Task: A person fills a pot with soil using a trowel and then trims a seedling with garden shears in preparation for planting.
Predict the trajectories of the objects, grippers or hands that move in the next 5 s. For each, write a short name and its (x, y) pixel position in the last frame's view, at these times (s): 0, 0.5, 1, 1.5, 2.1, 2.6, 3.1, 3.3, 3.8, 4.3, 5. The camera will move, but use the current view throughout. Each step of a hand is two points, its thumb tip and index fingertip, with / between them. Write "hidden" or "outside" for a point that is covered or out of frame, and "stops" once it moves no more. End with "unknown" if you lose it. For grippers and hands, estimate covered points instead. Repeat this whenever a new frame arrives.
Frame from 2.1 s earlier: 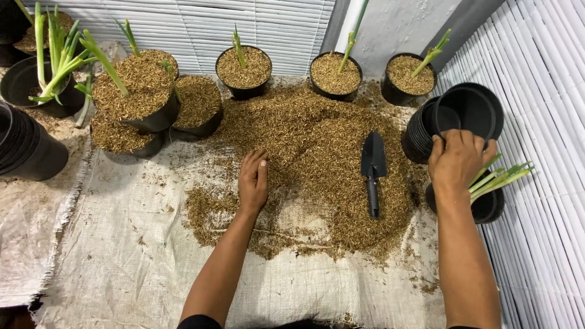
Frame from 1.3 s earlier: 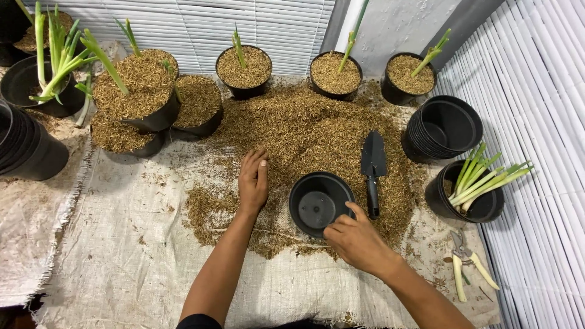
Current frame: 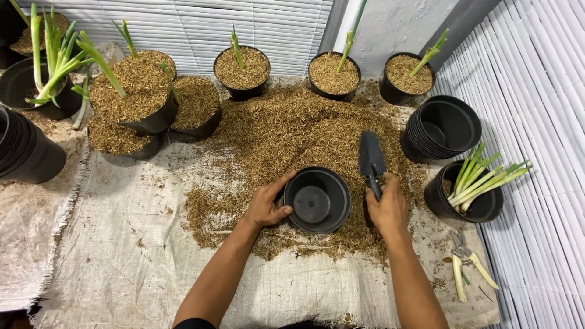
black garden trowel: (371, 168) (397, 165) (386, 176) (383, 233) (366, 200) (368, 200) (371, 200) (357, 207) (359, 197) (367, 178) (334, 186)
right hand: (371, 192)/(386, 177) (395, 191)/(407, 168) (394, 203)/(399, 178) (403, 254)/(397, 239) (369, 223)/(372, 211) (380, 220)/(382, 208) (387, 226)/(385, 205) (375, 228)/(371, 209) (379, 222)/(375, 188) (365, 193)/(364, 195) (330, 188)/(337, 192)

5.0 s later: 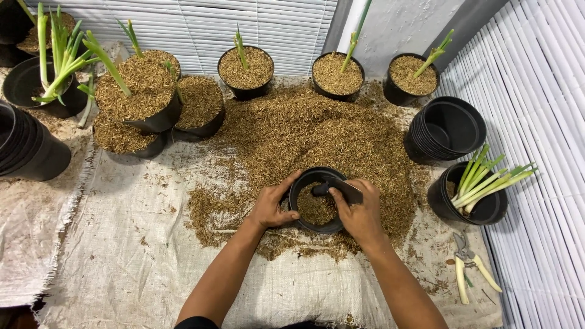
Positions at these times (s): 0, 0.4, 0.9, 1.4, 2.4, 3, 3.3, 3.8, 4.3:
black garden trowel: (337, 187) (341, 190) (339, 193) (338, 191) (388, 229) (366, 204) (361, 191) (369, 194) (372, 196)
right hand: (333, 189)/(340, 193) (337, 192)/(346, 199) (331, 194)/(337, 197) (328, 200)/(339, 217) (405, 246)/(406, 233) (373, 224)/(375, 216) (355, 200)/(361, 195) (378, 202)/(381, 194) (389, 215)/(388, 204)

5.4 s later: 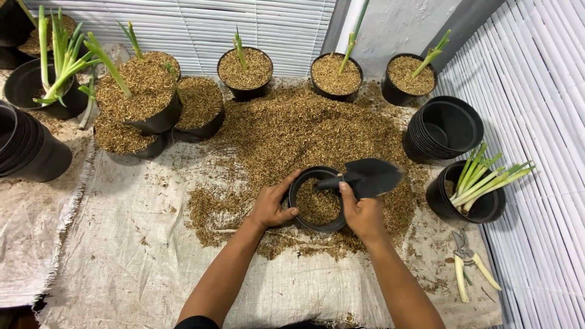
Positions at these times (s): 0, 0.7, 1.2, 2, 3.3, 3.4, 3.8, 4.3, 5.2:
black garden trowel: (356, 180) (333, 183) (342, 179) (331, 189) (336, 180) (338, 179) (334, 182) (340, 179) (329, 189)
right hand: (339, 187)/(341, 195) (325, 186)/(331, 193) (340, 186)/(352, 202) (330, 199)/(345, 221) (333, 185)/(342, 198) (333, 182)/(339, 195) (330, 184)/(339, 200) (336, 183)/(344, 198) (324, 193)/(337, 214)

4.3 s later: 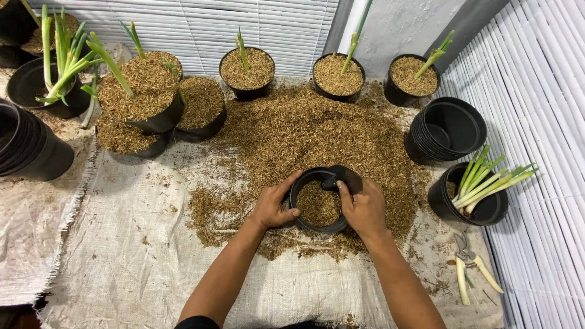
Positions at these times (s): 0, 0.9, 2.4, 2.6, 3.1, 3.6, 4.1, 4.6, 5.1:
black garden trowel: (341, 180) (330, 191) (353, 182) (352, 183) (349, 183) (347, 186) (344, 191) (340, 197) (334, 198)
right hand: (337, 184)/(346, 199) (325, 194)/(338, 215) (352, 183)/(361, 209) (348, 184)/(359, 204) (343, 184)/(350, 193) (346, 189)/(353, 204) (341, 195)/(351, 214) (338, 198)/(341, 207) (326, 196)/(334, 213)

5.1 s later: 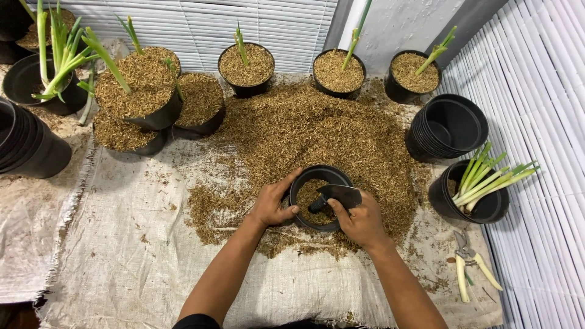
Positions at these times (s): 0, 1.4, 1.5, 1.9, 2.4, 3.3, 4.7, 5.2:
black garden trowel: (335, 196) (347, 176) (349, 176) (391, 160) (370, 179) (371, 201) (367, 191) (356, 179)
right hand: (326, 194)/(335, 211) (344, 182)/(354, 202) (335, 186)/(352, 201) (380, 171)/(376, 168) (381, 200)/(384, 182) (380, 221)/(379, 209) (385, 208)/(387, 197) (367, 203)/(370, 187)

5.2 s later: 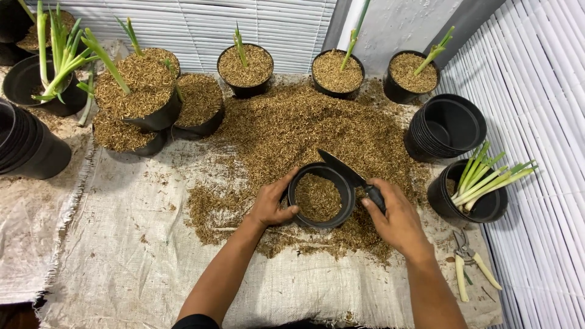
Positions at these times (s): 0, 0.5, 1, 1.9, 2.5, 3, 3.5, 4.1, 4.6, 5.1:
black garden trowel: (355, 178) (352, 181) (344, 186) (338, 186) (351, 180) (353, 181) (350, 183) (336, 193) (336, 186) (334, 186)
left hand: (299, 211)/(297, 171) (301, 219)/(298, 171) (292, 201)/(296, 173) (301, 214)/(297, 174) stops
right hand: (366, 203)/(369, 186) (339, 189)/(338, 191) (335, 191)/(344, 209) (335, 190)/(333, 187) (346, 181)/(350, 187) (345, 188)/(356, 208) (343, 190)/(353, 217) (325, 202)/(325, 199) (327, 190)/(329, 202) (331, 188)/(329, 185)

